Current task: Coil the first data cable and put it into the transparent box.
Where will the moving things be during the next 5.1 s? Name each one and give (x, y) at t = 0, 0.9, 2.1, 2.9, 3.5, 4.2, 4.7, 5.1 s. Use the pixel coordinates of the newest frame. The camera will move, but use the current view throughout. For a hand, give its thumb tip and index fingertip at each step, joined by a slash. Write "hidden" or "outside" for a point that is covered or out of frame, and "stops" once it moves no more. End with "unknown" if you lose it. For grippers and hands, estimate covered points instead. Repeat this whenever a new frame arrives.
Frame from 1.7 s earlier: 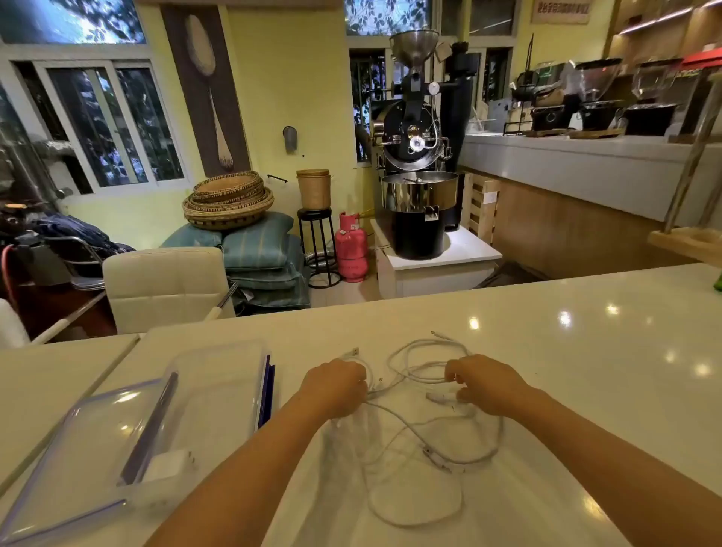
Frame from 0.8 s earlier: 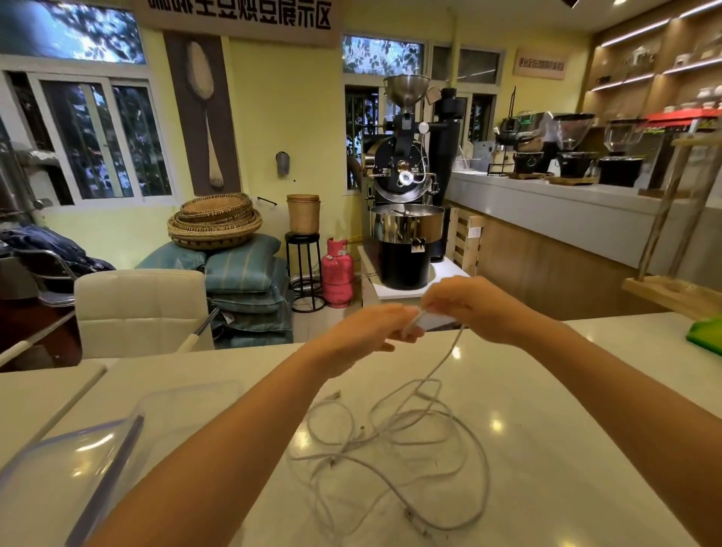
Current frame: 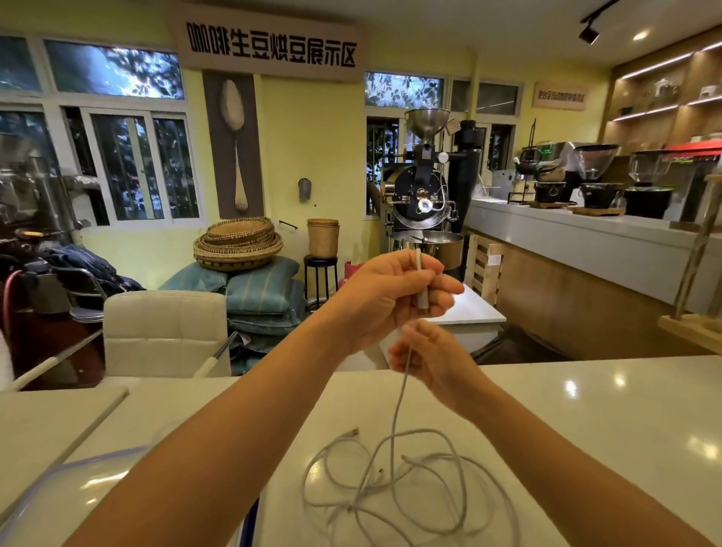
white data cable: (400, 400) (470, 346) (467, 323) (422, 236) (402, 263) (401, 314) (423, 293) (414, 297)
left hand: (430, 274)/(443, 273) (405, 285)/(415, 308) (386, 283)/(384, 298) (395, 286)/(392, 315) (386, 270)/(385, 299) (378, 286)/(378, 316) (365, 309)/(366, 338) (378, 292)/(382, 324)
right hand: (400, 325)/(389, 333) (404, 283)/(409, 283) (390, 331)/(393, 343) (491, 201)/(428, 240) (394, 335)/(380, 313) (396, 306)/(387, 334) (454, 265)/(442, 287) (456, 286)/(457, 297)

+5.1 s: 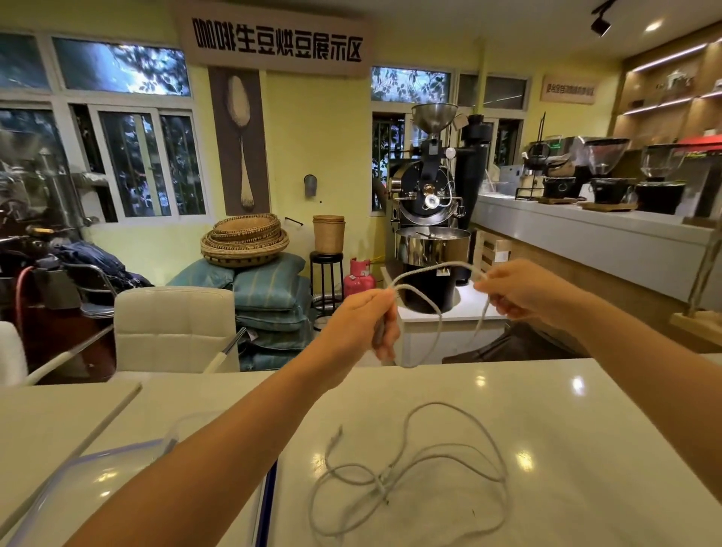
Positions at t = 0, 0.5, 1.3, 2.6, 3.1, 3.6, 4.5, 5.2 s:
white data cable: (429, 293) (382, 292) (398, 314) (451, 291) (427, 255) (365, 285) (390, 303) (404, 282)
white data cable: (397, 462) (397, 462) (397, 462) (397, 462) (397, 462) (397, 462) (419, 404) (386, 446)
left hand: (394, 288)/(399, 321) (408, 194)/(428, 221) (392, 206)/(399, 227) (453, 304)/(454, 339) (437, 210)/(451, 242) (368, 206)/(380, 218) (388, 271)/(393, 324) (405, 231)/(423, 260)
right hand: (470, 282)/(472, 294) (390, 269)/(385, 266) (403, 330)/(375, 315) (463, 208)/(449, 214) (399, 284)/(390, 298) (371, 342)/(362, 346) (427, 263)/(428, 266) (398, 324)/(391, 328)

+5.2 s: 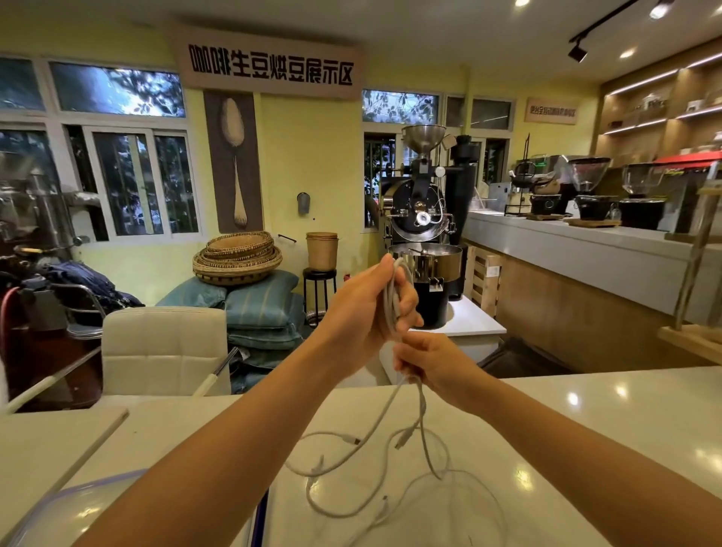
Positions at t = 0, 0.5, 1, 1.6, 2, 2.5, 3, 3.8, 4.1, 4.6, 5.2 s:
white data cable: (395, 305) (394, 309) (386, 340) (351, 329) (344, 340) (347, 345) (356, 341) (369, 305) (388, 316) (403, 329) (390, 327)
white data cable: (378, 474) (391, 467) (429, 467) (432, 458) (436, 447) (441, 446) (427, 441) (387, 502) stops
left hand: (394, 255)/(412, 285) (416, 313)/(409, 320) (402, 364)/(400, 352) (358, 347)/(361, 338) (346, 363)/(353, 351) (356, 364)/(358, 357) (356, 355)/(357, 356) (384, 315)/(377, 329) (403, 314)/(402, 331) (409, 298)/(402, 322) (397, 297)/(414, 316)
right hand: (390, 346)/(382, 351) (382, 416)/(366, 381) (390, 374)/(390, 377) (413, 358)/(402, 373) (424, 351)/(430, 375) (430, 378)/(427, 377) (432, 348)/(421, 365) (426, 361)/(412, 344) (414, 290)/(393, 250) (404, 304)/(387, 297) (388, 329)/(382, 304)

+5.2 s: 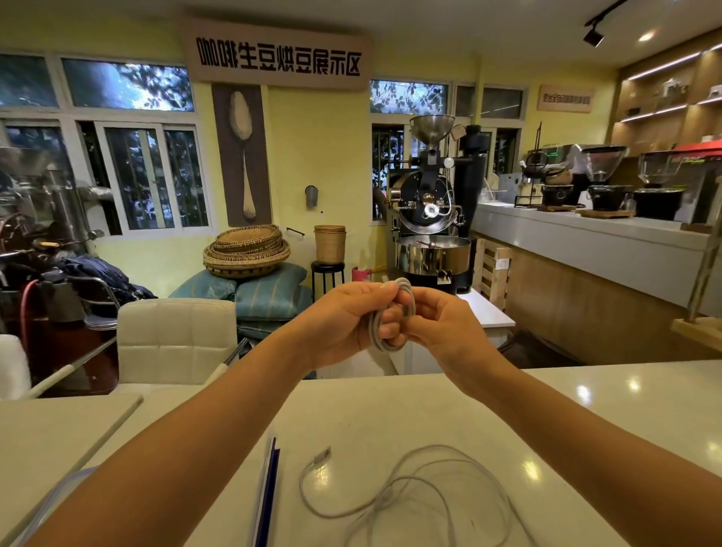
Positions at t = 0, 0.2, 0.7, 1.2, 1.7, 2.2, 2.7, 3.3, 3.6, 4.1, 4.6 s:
white data cable: (393, 315) (393, 315) (393, 308) (389, 312) (372, 315) (355, 310) (323, 353) (246, 406) (219, 439) (211, 475) (201, 484)
left hand: (399, 284)/(416, 303) (400, 290)/(414, 310) (388, 270)/(393, 301) (379, 277)/(387, 306) (357, 284)/(374, 305) (346, 283)/(348, 293) (330, 330)/(329, 347) (243, 379)/(236, 399) (217, 415)/(210, 423) (202, 446)/(204, 441) (195, 454)/(199, 445)
right hand: (391, 317)/(385, 292) (392, 315)/(383, 287) (390, 311)/(389, 284) (387, 325)/(401, 274) (367, 318)/(355, 305) (366, 313)/(362, 315) (337, 344)/(349, 340) (256, 398)/(250, 386) (227, 429)/(220, 427) (217, 457)/(216, 454) (201, 478)/(207, 470)

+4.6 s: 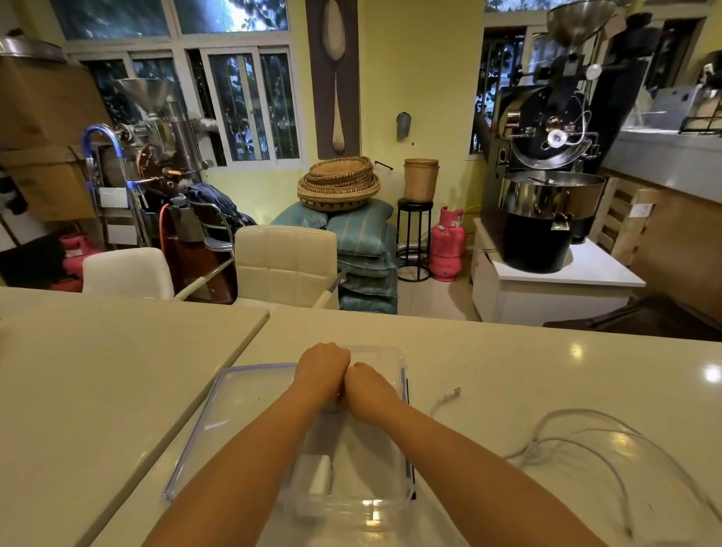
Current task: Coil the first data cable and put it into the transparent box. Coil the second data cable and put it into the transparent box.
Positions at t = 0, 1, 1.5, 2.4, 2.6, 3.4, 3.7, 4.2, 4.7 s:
white data cable: (553, 440) (553, 440) (553, 440) (559, 491) (568, 491) (633, 492) outside outside outside
left hand: (330, 371)/(332, 363) (329, 366)/(327, 357) (359, 325)/(360, 346) (445, 450)/(441, 440) (441, 469)/(440, 455) (516, 363)/(516, 374) (594, 279)/(618, 314) outside outside
right hand: (338, 394)/(340, 388) (349, 405)/(341, 383) (425, 327)/(400, 320) (545, 442)/(556, 454) (556, 442)/(559, 443) (517, 388)/(503, 374) (594, 257)/(612, 259) outside (602, 206)/(618, 207)

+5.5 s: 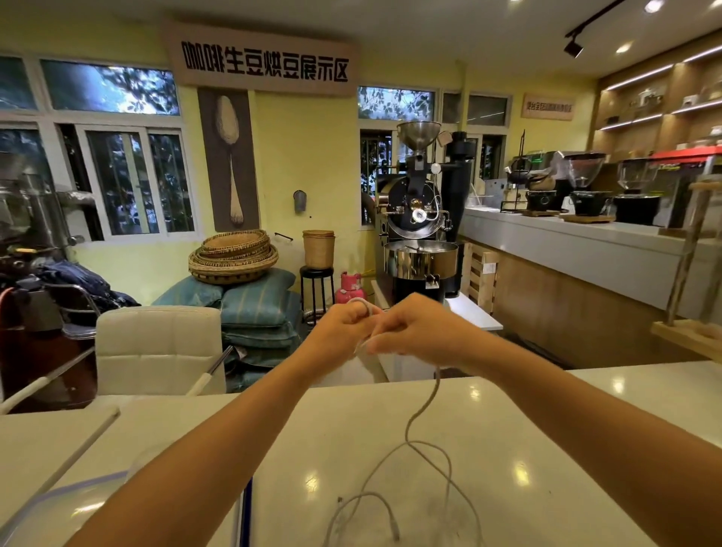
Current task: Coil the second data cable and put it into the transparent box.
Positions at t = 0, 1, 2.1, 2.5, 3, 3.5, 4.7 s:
white data cable: (406, 367) (406, 328) (393, 321) (401, 306) (372, 279) (360, 295) (354, 277)
left hand: (386, 315)/(394, 329) (411, 283)/(416, 310) (400, 306)/(400, 348) (419, 282)/(426, 317) (400, 252)/(400, 273) (373, 268)/(374, 292) (379, 265)/(380, 287)
right hand: (358, 339)/(360, 350) (408, 263)/(405, 277) (402, 302)/(416, 308) (397, 258)/(395, 282) (356, 314)/(352, 326) (362, 331)/(362, 348) (354, 325)/(355, 340)

